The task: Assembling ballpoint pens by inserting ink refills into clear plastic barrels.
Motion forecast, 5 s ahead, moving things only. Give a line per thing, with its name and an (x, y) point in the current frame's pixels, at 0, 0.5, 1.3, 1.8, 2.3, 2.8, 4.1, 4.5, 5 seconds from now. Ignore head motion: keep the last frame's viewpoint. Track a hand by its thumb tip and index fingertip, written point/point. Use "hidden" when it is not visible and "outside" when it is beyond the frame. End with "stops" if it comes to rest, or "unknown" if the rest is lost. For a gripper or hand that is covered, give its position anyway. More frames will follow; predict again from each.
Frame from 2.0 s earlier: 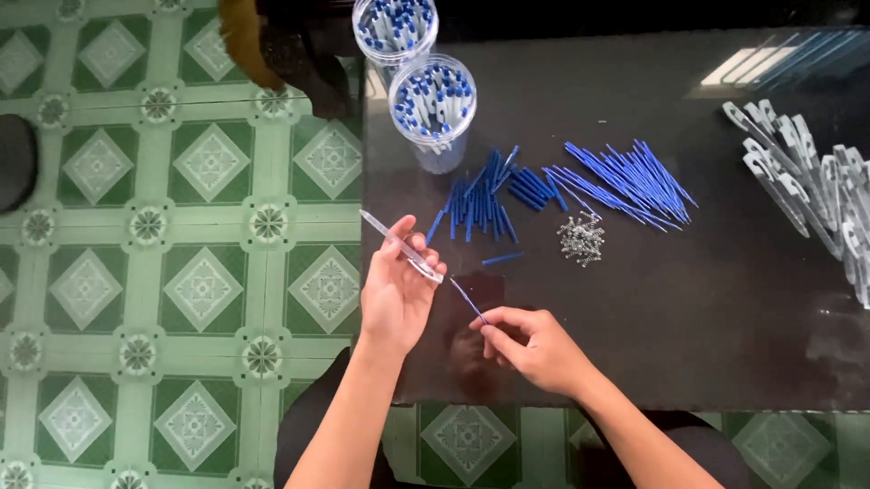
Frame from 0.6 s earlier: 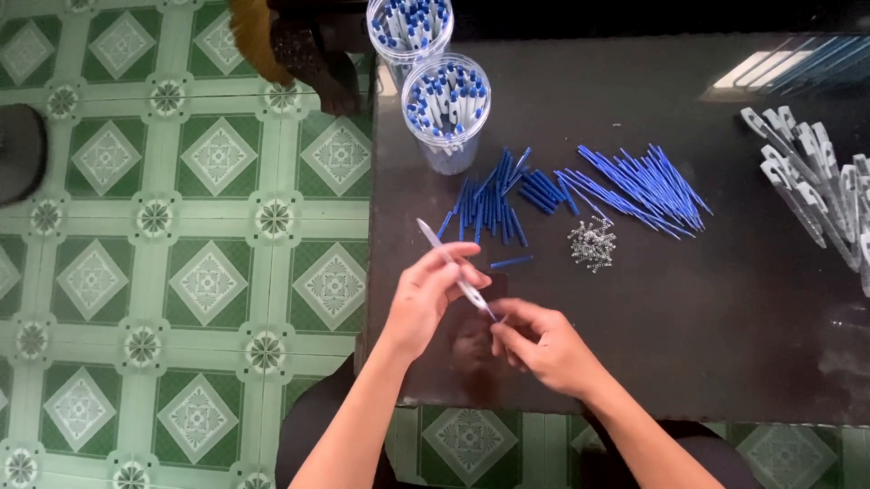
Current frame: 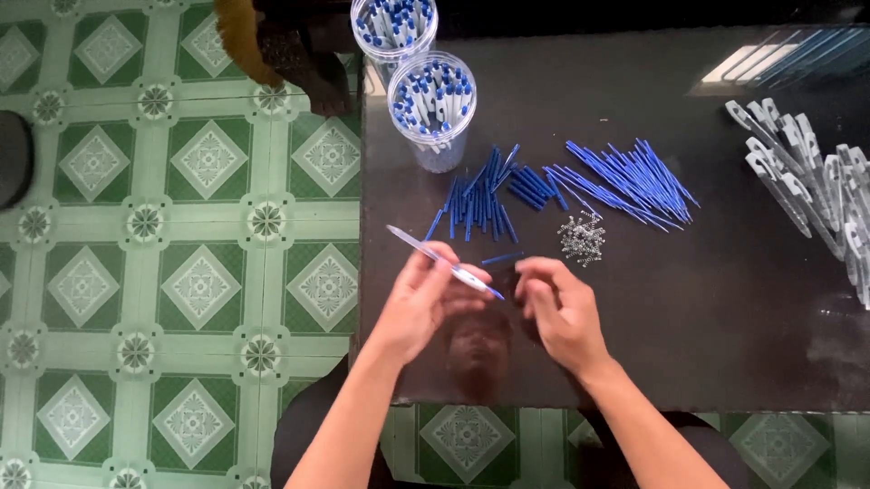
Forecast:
clear plastic pen barrel: (439, 259) (415, 245) (439, 256) (435, 253) (463, 265) (468, 241) hidden hidden hidden
thin blue ink refill: (469, 278) (449, 260) hidden hidden hidden hidden hidden hidden hidden
dark blue pen plunger: (502, 258) (501, 278) (496, 288) (494, 289) hidden hidden hidden hidden hidden
clear plastic pen barrel: (778, 196) (778, 196) (778, 196) (778, 196) (778, 196) (778, 196) (778, 196) (769, 210) (489, 321)
left hand: (444, 261)/(453, 260) (422, 246)/(430, 244) (452, 261)/(459, 257) (449, 259)/(458, 255) (480, 276)/(485, 276) (485, 285)/(485, 258) (440, 191)/(430, 183) (478, 298)/(479, 297) (461, 286)/(507, 312)
right hand: (529, 279)/(517, 272) (509, 285)/(503, 278) (503, 297)/(501, 286) (504, 303)/(501, 293) (498, 311)/(498, 294) (503, 295)/(504, 295) (511, 291)/(512, 293) (780, 235)/(791, 223) (524, 300)/(520, 302)

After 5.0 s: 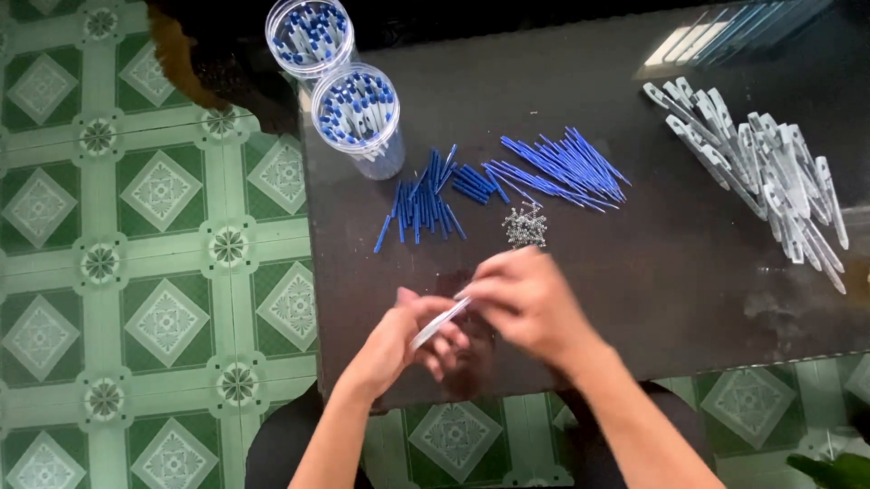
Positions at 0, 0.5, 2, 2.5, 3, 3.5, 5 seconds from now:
clear plastic pen barrel: (440, 322) (403, 284) (402, 289) (418, 305) (424, 314) (389, 281) (344, 269)
thin blue ink refill: hidden (583, 200) (432, 284) (449, 301) (455, 306) (456, 315) (413, 288)
small metal spring: hidden hidden (539, 251) (490, 284) (480, 294) hidden hidden
left hand: (413, 291)/(464, 310) (410, 289)/(426, 289) (424, 301)/(433, 294) (433, 312)/(443, 306) (441, 320)/(449, 314) (399, 292)/(426, 275) (360, 275)/(360, 258)
right hand: (473, 297)/(468, 299) (607, 210)/(607, 203) (545, 252)/(547, 247) (499, 288)/(498, 280) (480, 302)/(482, 292) (456, 314)/(458, 314) (463, 243)/(469, 236)

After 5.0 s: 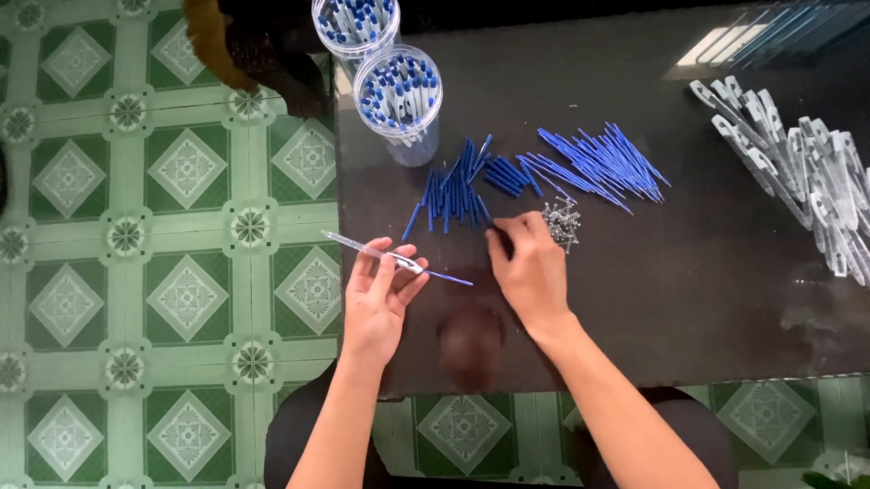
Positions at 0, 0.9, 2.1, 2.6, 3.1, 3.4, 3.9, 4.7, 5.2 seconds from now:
clear plastic pen barrel: (372, 251) (364, 249) (424, 263) (411, 255) (356, 118) hidden hidden hidden hidden
dark blue pen plunger: (485, 212) (478, 283) hidden (459, 288) hidden hidden hidden hidden hidden
clear plastic pen barrel: hidden hidden hidden hidden hidden hidden (765, 192) (469, 283) (420, 268)
left hand: (386, 258)/(386, 242) (375, 256)/(376, 238) (446, 279)/(453, 264) (441, 278)/(434, 241) (342, 132)/(332, 129) (400, 104)/(352, 37) (466, 309)/(462, 306) (452, 301)/(460, 291) (413, 283)/(429, 279)
right hand: (491, 233)/(497, 225) (504, 289)/(497, 285) (474, 290)/(469, 287) (472, 292)/(462, 285) (471, 289)/(463, 286) (485, 284)/(481, 282) (765, 211)/(771, 204) (483, 285)/(477, 268) (631, 213)/(630, 217)

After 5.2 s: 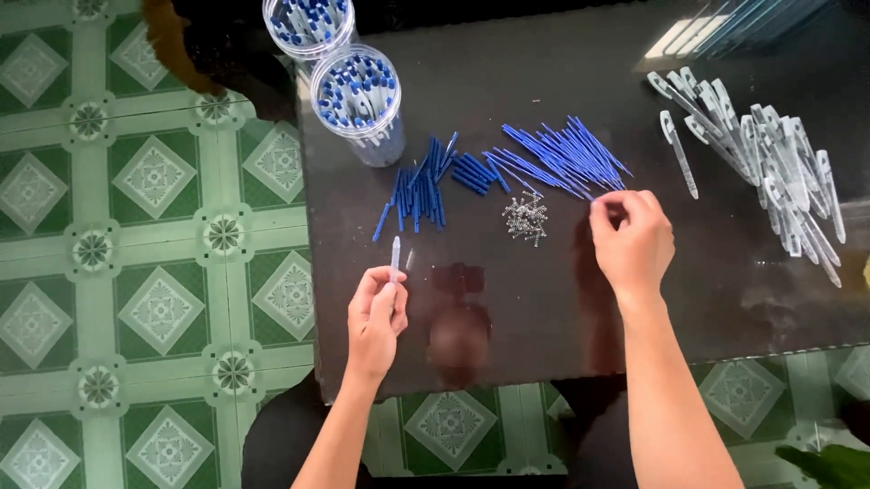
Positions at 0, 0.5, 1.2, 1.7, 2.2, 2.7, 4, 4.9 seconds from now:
clear plastic pen barrel: (394, 269) (431, 312) (371, 276) (369, 274) (368, 272) (392, 286) (391, 267) (325, 253)
thin blue ink refill: (574, 189) (454, 302) (417, 278) (417, 277) (414, 276) (438, 284) (448, 334) (399, 274)
small metal spring: hidden hidden (536, 242) (536, 245) (540, 235) (472, 267) hidden hidden
left hand: (388, 285)/(404, 280) (451, 316)/(454, 315) (408, 292)/(411, 279) (411, 291)/(409, 278) (407, 290)/(409, 278) (431, 295)/(431, 285) (394, 274)/(398, 259) (348, 261)/(333, 247)
right hand: (600, 205)/(599, 209) (489, 299)/(488, 295) (534, 255)/(543, 241) (539, 248)/(546, 251) (550, 238)/(544, 211) (484, 268)/(483, 262) (442, 327)/(435, 330) (450, 227)/(452, 215)

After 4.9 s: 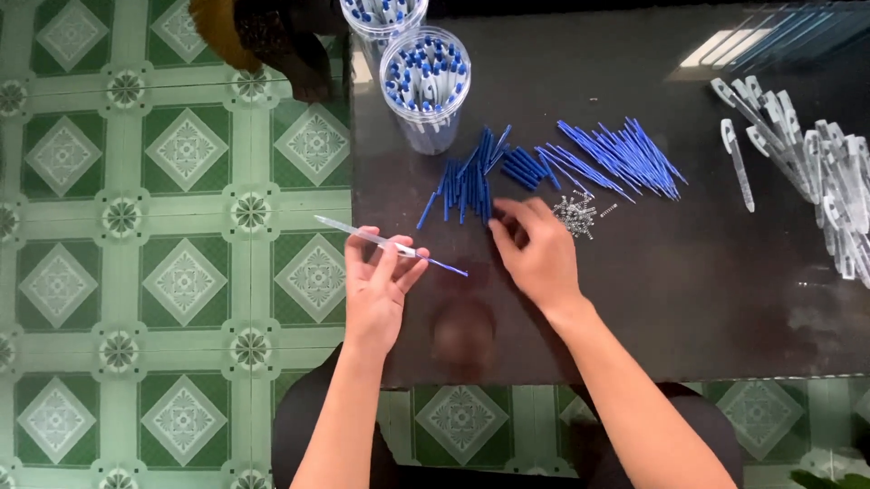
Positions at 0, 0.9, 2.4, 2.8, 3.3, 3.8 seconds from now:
clear plastic pen barrel: (367, 236) (373, 239) (435, 260) (460, 273) (453, 279) (452, 273)
dark blue pen plunger: (489, 208) (524, 256) (492, 292) hidden hidden hidden
left hand: (389, 246)/(374, 232) (395, 249)/(380, 233) (460, 277)/(446, 257) (484, 295)/(472, 275) (489, 300)/(472, 285) (487, 293)/(469, 290)
right hand: (494, 221)/(497, 209) (534, 270)/(530, 260) (505, 302)/(501, 294) (491, 313)/(499, 309) (498, 306)/(493, 315) (495, 311)/(492, 312)

